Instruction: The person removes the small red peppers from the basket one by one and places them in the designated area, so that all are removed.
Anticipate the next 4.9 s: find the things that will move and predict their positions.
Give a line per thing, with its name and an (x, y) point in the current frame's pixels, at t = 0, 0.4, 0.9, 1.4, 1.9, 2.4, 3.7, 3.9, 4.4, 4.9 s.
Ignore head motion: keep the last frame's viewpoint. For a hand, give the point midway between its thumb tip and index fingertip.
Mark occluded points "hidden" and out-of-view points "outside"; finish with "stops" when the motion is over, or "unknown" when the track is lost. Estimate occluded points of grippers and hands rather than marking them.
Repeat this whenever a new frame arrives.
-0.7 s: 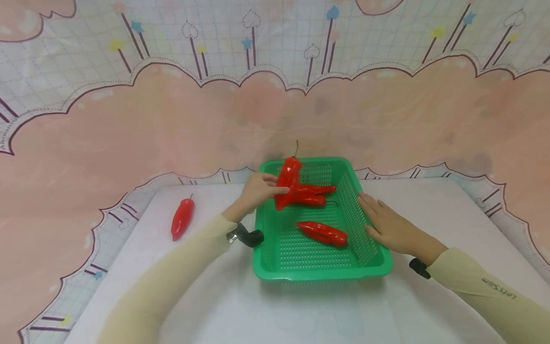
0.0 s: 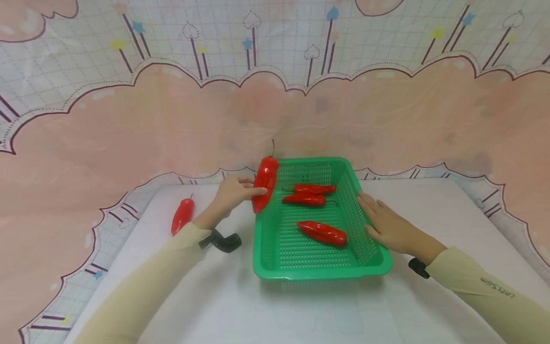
red pepper: (265, 183) (249, 186) (230, 192) (215, 198) (208, 206) (205, 209) (206, 214) stops
left hand: (256, 187) (240, 191) (221, 195) (206, 202) (199, 208) (196, 211) (198, 218) (197, 217) (196, 221) (196, 223)

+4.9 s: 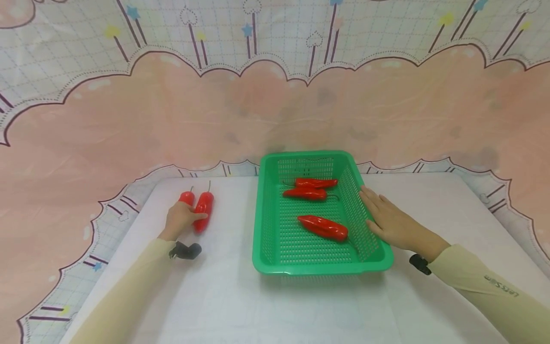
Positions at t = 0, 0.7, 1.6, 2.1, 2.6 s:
left hand: (196, 217) (195, 217) (190, 214) (185, 207) (187, 198)

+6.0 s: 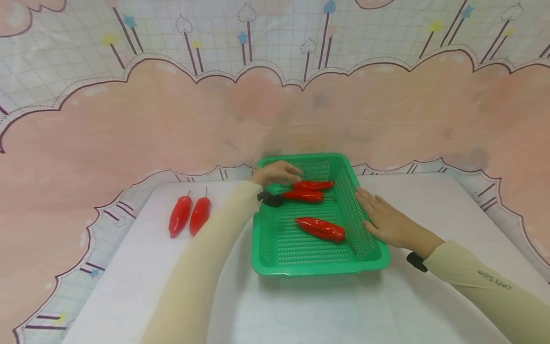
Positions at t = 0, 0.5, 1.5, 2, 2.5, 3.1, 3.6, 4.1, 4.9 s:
left hand: (296, 178) (299, 183) (296, 192) (295, 197) (294, 199) (294, 200) (296, 200) (297, 203) (298, 205)

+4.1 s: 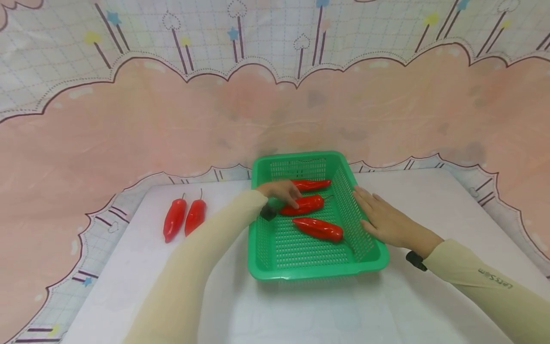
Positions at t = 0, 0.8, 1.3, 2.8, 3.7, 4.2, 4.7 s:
red pepper: (303, 205) (304, 206) (304, 206) (306, 190) (305, 174) (303, 170) (296, 172)
left hand: (294, 203) (295, 205) (294, 204) (294, 191) (295, 176) (292, 173) (287, 175)

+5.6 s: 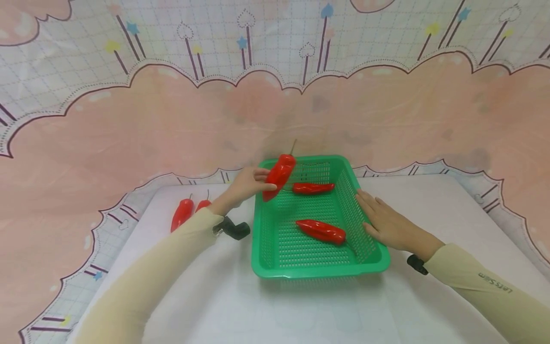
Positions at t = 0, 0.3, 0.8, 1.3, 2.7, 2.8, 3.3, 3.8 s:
red pepper: (278, 176) (270, 177) (251, 181) (233, 188) (218, 207) (218, 208) (220, 212) (219, 215)
left hand: (268, 181) (259, 181) (240, 185) (223, 190) (209, 208) (210, 209) (212, 214) (211, 216)

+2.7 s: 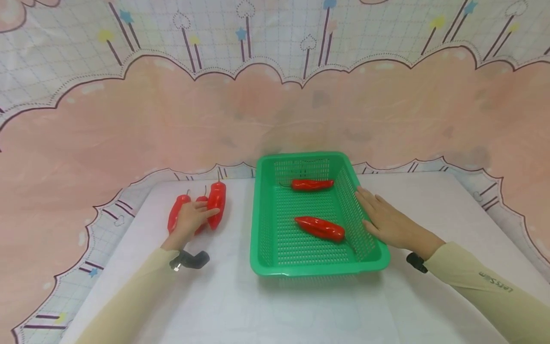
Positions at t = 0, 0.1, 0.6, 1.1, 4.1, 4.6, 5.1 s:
red pepper: (216, 204) (216, 205) (218, 209) (217, 212) stops
left hand: (207, 205) (207, 206) (209, 210) (209, 213) (210, 217) (210, 217) (206, 214)

